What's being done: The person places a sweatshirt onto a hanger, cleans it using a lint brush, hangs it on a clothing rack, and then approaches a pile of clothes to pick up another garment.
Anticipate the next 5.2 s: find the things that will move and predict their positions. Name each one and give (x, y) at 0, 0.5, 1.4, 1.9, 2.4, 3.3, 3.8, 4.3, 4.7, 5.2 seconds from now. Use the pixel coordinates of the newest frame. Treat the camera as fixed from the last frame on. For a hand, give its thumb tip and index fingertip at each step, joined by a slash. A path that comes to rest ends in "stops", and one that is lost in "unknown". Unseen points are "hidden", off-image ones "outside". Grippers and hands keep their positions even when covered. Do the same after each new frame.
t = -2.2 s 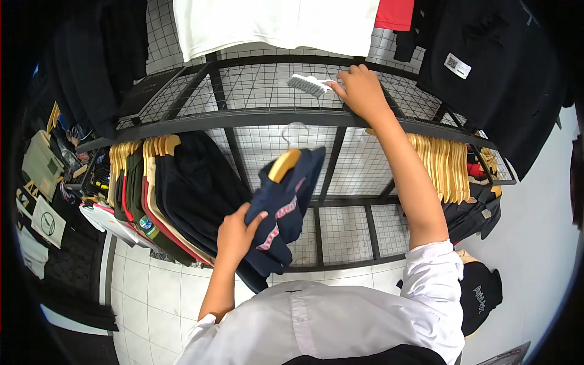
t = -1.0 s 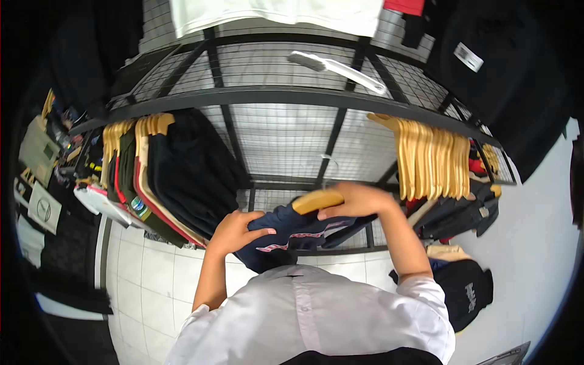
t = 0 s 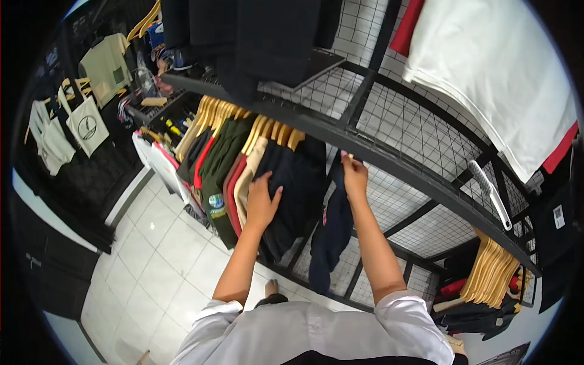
navy sweatshirt on wooden hanger: (332, 226) (303, 210) (292, 176) stops
left hand: (279, 188)/(271, 175) (279, 186)/(273, 175) (432, 346)/(451, 333) outside outside outside outside outside unknown
right hand: (344, 154)/(342, 165) (299, 140)/(303, 140) (449, 334)/(465, 335) outside unknown

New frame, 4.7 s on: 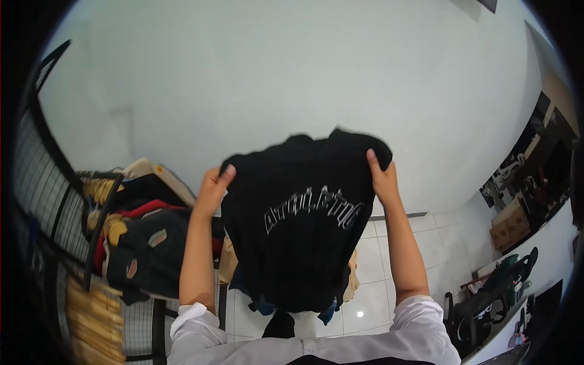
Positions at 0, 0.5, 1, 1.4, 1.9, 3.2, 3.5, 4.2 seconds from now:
black Zeal Athletic hoodie: (299, 217) (220, 341) hidden hidden outside hidden hidden hidden
right hand: (370, 151)/(364, 150) outside/(341, 351) unknown

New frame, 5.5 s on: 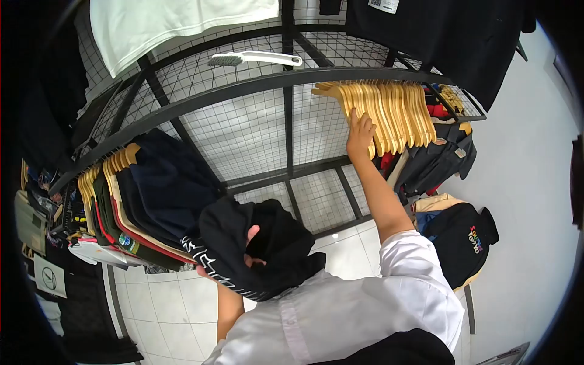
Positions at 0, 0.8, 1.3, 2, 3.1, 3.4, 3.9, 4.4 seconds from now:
black Zeal Athletic hoodie: (251, 248) (207, 253) (222, 251) (230, 243) (272, 250) (274, 250) (277, 240) (276, 249)
wooden hanger: (339, 94) (308, 98) (314, 100) (299, 194) (245, 229) (245, 227) (222, 221) (244, 250)
left hand: (194, 267)/(222, 223) (157, 258)/(198, 217) (172, 248)/(196, 228) (223, 221)/(236, 221) (244, 248)/(249, 238) (249, 239)/(256, 233) (218, 237)/(222, 236) (243, 259)/(232, 253)
right hand: (356, 128)/(357, 107) (339, 117)/(339, 107) (351, 120)/(344, 108) (296, 214)/(269, 207) (316, 209)/(302, 199) (325, 199)/(309, 190) (346, 190)/(339, 180) (315, 229)/(306, 234)

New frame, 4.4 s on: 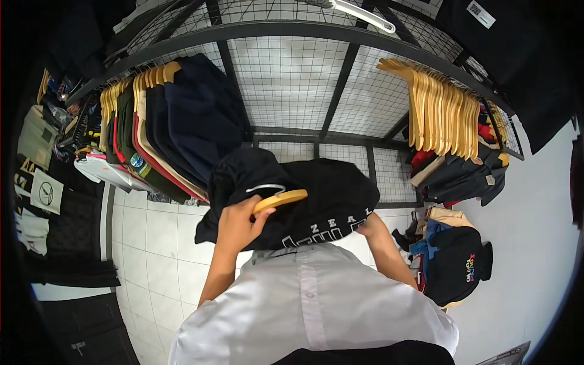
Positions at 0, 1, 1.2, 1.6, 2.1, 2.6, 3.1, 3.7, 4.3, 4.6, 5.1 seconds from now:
black Zeal Athletic hoodie: (306, 208) (291, 195) (290, 186) (280, 185) (261, 229) (272, 213) (267, 199) (284, 192) (286, 194) (276, 221) (296, 199)
wooden hanger: (276, 200) (214, 174) (215, 167) (242, 196) (230, 219) (253, 218) (224, 219) (206, 186) (243, 185) (274, 178) (343, 151)
left hand: (272, 209)/(261, 200) (215, 188)/(218, 203) (213, 184)/(220, 193) (234, 207)/(235, 208) (228, 231)/(231, 237) (256, 231)/(253, 231) (220, 228)/(223, 231) (193, 190)/(198, 185) (242, 185)/(238, 188) (276, 183)/(258, 172) (231, 187)/(236, 185)
right hand: (347, 200)/(336, 201) (406, 210)/(403, 202) (374, 210)/(374, 222) (336, 177)/(341, 160) (289, 190)/(294, 183) (312, 163)/(312, 149) (346, 159)/(344, 143) (338, 135)/(343, 143) (308, 155)/(308, 154) (276, 194)/(283, 175) (356, 148)/(356, 152)

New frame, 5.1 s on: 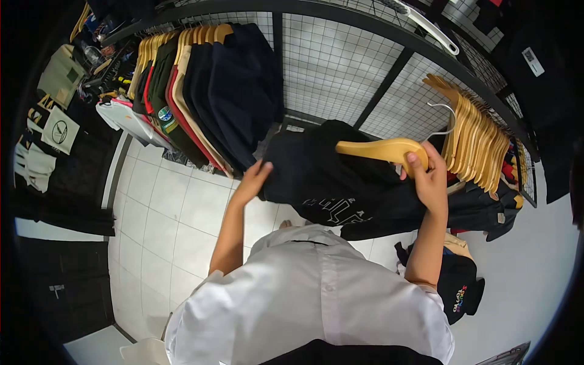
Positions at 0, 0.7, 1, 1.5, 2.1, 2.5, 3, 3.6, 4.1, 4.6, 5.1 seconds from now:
white lint brush: (422, 21) (422, 21) (422, 21) (422, 21) (422, 21) (422, 21) (422, 21) (422, 21) (422, 21) (422, 21) (405, 6)
black Zeal Athletic hoodie: (333, 187) (336, 164) (335, 173) (359, 189) (360, 196) (369, 208) (353, 179) (347, 119) (351, 101) (362, 106) (330, 124)
wooden hanger: (394, 151) (440, 158) (435, 168) (406, 148) (398, 159) (395, 163) (395, 114) (362, 55) (364, 52) (361, 59) (361, 59)
left hand: (264, 161)/(268, 160) (236, 92)/(232, 88) (238, 90)/(232, 92) (331, 151)/(318, 136) (311, 147)/(308, 119) (376, 170)/(364, 151) (379, 123)/(363, 104) (353, 62)/(346, 53) (348, 48)/(342, 44) (338, 59)/(325, 35) (301, 141)/(276, 137)
right hand: (408, 151)/(406, 156) (445, 162)/(440, 161) (445, 168)/(436, 169) (410, 148)/(416, 156) (406, 163)/(413, 167) (445, 140)/(443, 143) (437, 66)/(444, 103) (422, 100)/(429, 98) (396, 94)/(402, 88) (400, 90)/(411, 77) (414, 13)/(422, 1)

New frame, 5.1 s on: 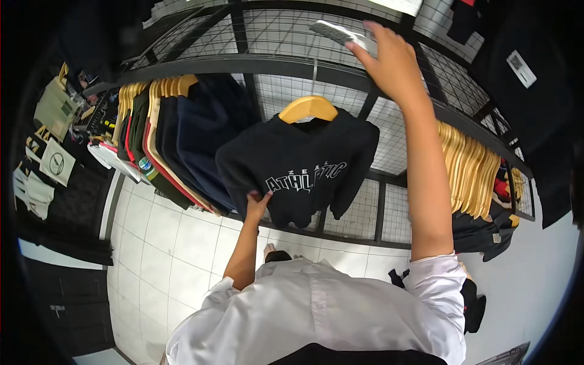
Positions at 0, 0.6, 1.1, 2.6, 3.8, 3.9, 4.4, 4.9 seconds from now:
white lint brush: (347, 36) (402, 43) (306, 187) (264, 166) (284, 174) (266, 198) (263, 210) (294, 177)
black Zeal Athletic hoodie: (299, 169) (294, 164) (283, 172) (275, 172) (280, 181) (281, 177) (278, 174) (276, 180)
left hand: (269, 190)/(247, 185) (270, 197)/(255, 183) (248, 207)/(244, 194) (215, 237)/(216, 245) (204, 251)/(208, 254) (202, 248)/(207, 251) (194, 241)/(198, 247) (196, 243)/(200, 247)
right hand: (357, 44)/(369, 24) (416, 65)/(420, 50) (300, 204)/(307, 202) (260, 183)/(270, 183) (276, 193)/(281, 190) (274, 212)/(277, 206) (270, 225)/(272, 217) (290, 193)/(293, 188)

